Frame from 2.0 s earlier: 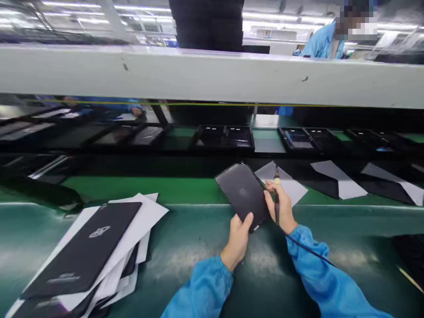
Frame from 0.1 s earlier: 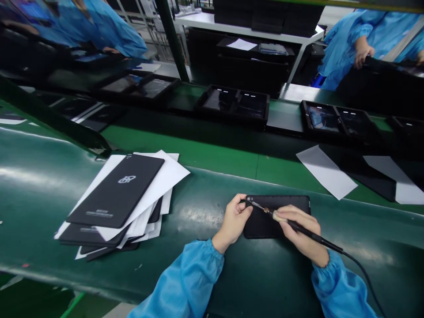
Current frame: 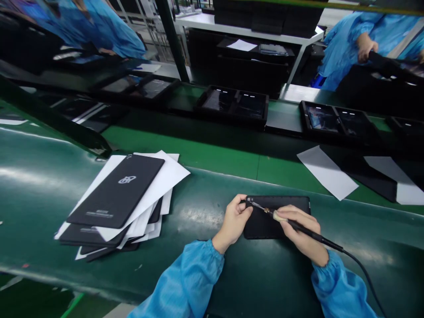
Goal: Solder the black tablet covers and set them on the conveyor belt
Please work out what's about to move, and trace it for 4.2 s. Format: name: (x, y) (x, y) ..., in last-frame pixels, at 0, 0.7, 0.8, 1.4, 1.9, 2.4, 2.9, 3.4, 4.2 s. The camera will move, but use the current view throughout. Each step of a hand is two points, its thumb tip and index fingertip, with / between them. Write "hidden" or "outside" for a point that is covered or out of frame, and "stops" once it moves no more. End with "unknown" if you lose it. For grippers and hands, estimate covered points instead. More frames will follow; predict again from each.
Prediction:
soldering iron: (291, 224) (295, 218) (293, 216) (299, 218) (294, 216) (292, 217) (297, 230) (290, 236) (299, 237)
black tablet cover: (276, 216) (278, 218) (278, 218) (281, 218) (283, 218) stops
right hand: (281, 221)/(276, 218) (283, 216)/(277, 214) (282, 214)/(277, 213) (287, 214)/(283, 213) (282, 213)/(277, 211) (280, 213)/(276, 212) (287, 225)/(284, 220) (280, 228)/(275, 223) (288, 231)/(287, 221)

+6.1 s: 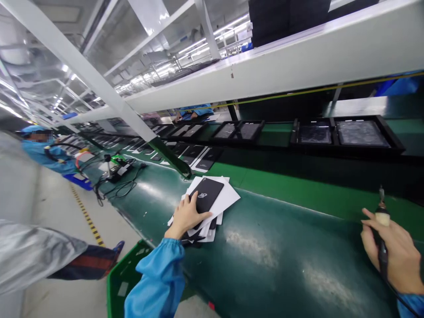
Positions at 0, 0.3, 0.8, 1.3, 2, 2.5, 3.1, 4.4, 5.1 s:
soldering iron: (382, 238) (381, 237) (379, 234) (356, 242) (381, 259) (344, 264) (341, 257) (345, 251) (349, 255)
black tablet cover: (202, 198) (236, 189) (288, 166) (309, 217) (317, 241) (317, 243) stops
white paper sheet: (223, 198) (257, 190) (309, 171) (304, 174) stops
left hand: (208, 212)/(196, 192) (243, 201)/(235, 180) (297, 174)/(279, 158) (299, 225)/(295, 212) (297, 227)/(291, 223) (299, 231)/(291, 225) stops
right hand: (363, 230)/(362, 224) (365, 227)/(362, 223) (366, 224)/(362, 220) (339, 230)/(337, 228) (363, 251)/(363, 229) (330, 261)/(322, 252) (327, 252)/(318, 246) (329, 245)/(324, 241) (333, 248)/(327, 244)

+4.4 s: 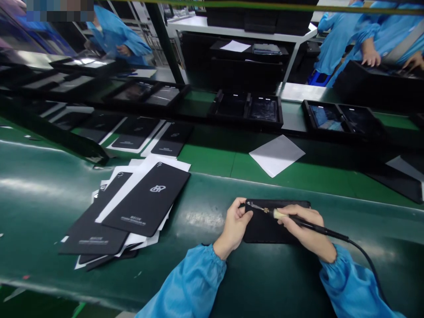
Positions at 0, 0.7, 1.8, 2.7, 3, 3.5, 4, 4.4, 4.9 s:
soldering iron: (294, 220) (296, 222) (280, 242) (311, 172) (320, 165) (301, 196) (302, 195) (295, 200) (300, 208)
black tablet cover: (276, 221) (278, 221) (280, 219) (302, 190) (314, 161) (334, 169) stops
black tablet cover: (172, 140) (172, 140) (172, 140) (172, 140) (172, 140) (200, 141) (228, 164) (278, 207) (283, 220)
left hand: (257, 212)/(249, 205) (257, 212)/(249, 206) (256, 212)/(248, 205) (260, 211)/(253, 203) (257, 210)/(251, 203) (212, 156)/(197, 143) unknown
right hand: (282, 218)/(278, 215) (284, 219)/(280, 216) (272, 236)/(268, 228) (305, 175)/(297, 175) (310, 157)/(307, 155) (292, 192)/(290, 190) (292, 191)/(290, 190) (283, 196)/(282, 193) (291, 203)/(286, 205)

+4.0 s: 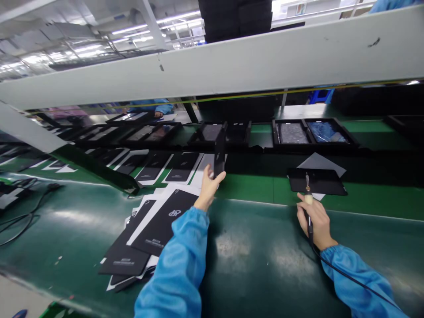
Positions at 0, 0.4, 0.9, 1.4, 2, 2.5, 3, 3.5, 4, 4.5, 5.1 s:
soldering iron: (309, 212) (301, 217) (307, 226) (306, 226) (312, 246) (302, 250) (302, 244) (302, 238) (300, 235) (303, 240) (308, 249)
black tablet cover: (229, 186) (268, 221) (271, 234) (275, 239) (271, 236) (272, 233) (274, 234) stops
right hand: (299, 209)/(296, 207) (289, 214)/(287, 210) (297, 221)/(292, 223) (296, 222)/(289, 215) (301, 241)/(297, 236) (291, 248)/(285, 243) (292, 244)/(285, 240) (291, 237)/(284, 233) (289, 236)/(282, 232) (290, 238)/(286, 236) (293, 243)/(290, 239)

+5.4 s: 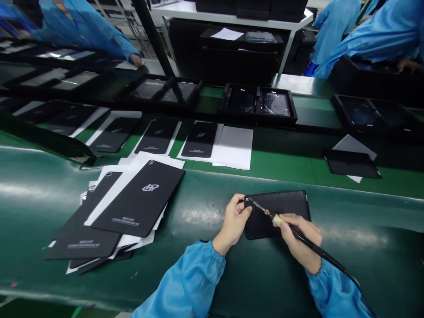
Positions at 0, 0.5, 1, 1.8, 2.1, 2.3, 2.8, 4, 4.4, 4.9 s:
soldering iron: (293, 230) (288, 232) (323, 213) (350, 213) (348, 212) (337, 212) (303, 213) (296, 227) (292, 225) (294, 222)
black tablet cover: (277, 215) (277, 214) (279, 212) (300, 156) stops
black tablet cover: (200, 140) (200, 140) (200, 140) (218, 138) (219, 127) (235, 157) (272, 197) (276, 217) stops
left hand: (257, 207)/(248, 202) (257, 207)/(249, 203) (256, 205)/(247, 201) (230, 153)/(212, 138) (224, 139)/(211, 131) (219, 167)/(221, 157) (262, 212)/(252, 196) (256, 207)/(250, 202) stops
right hand: (283, 221)/(280, 220) (278, 223)/(275, 220) (314, 208)/(314, 201) (346, 202)/(345, 195) (342, 201)/(339, 194) (324, 200)/(320, 191) (288, 208)/(289, 204) (284, 225)/(280, 220) (281, 225)/(276, 220) (282, 222)/(276, 217)

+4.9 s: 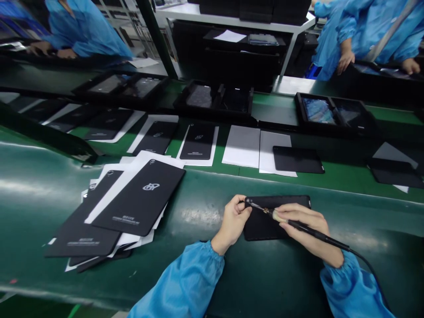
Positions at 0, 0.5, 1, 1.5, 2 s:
soldering iron: (294, 223) (293, 215) (294, 217) (292, 218) (293, 230)

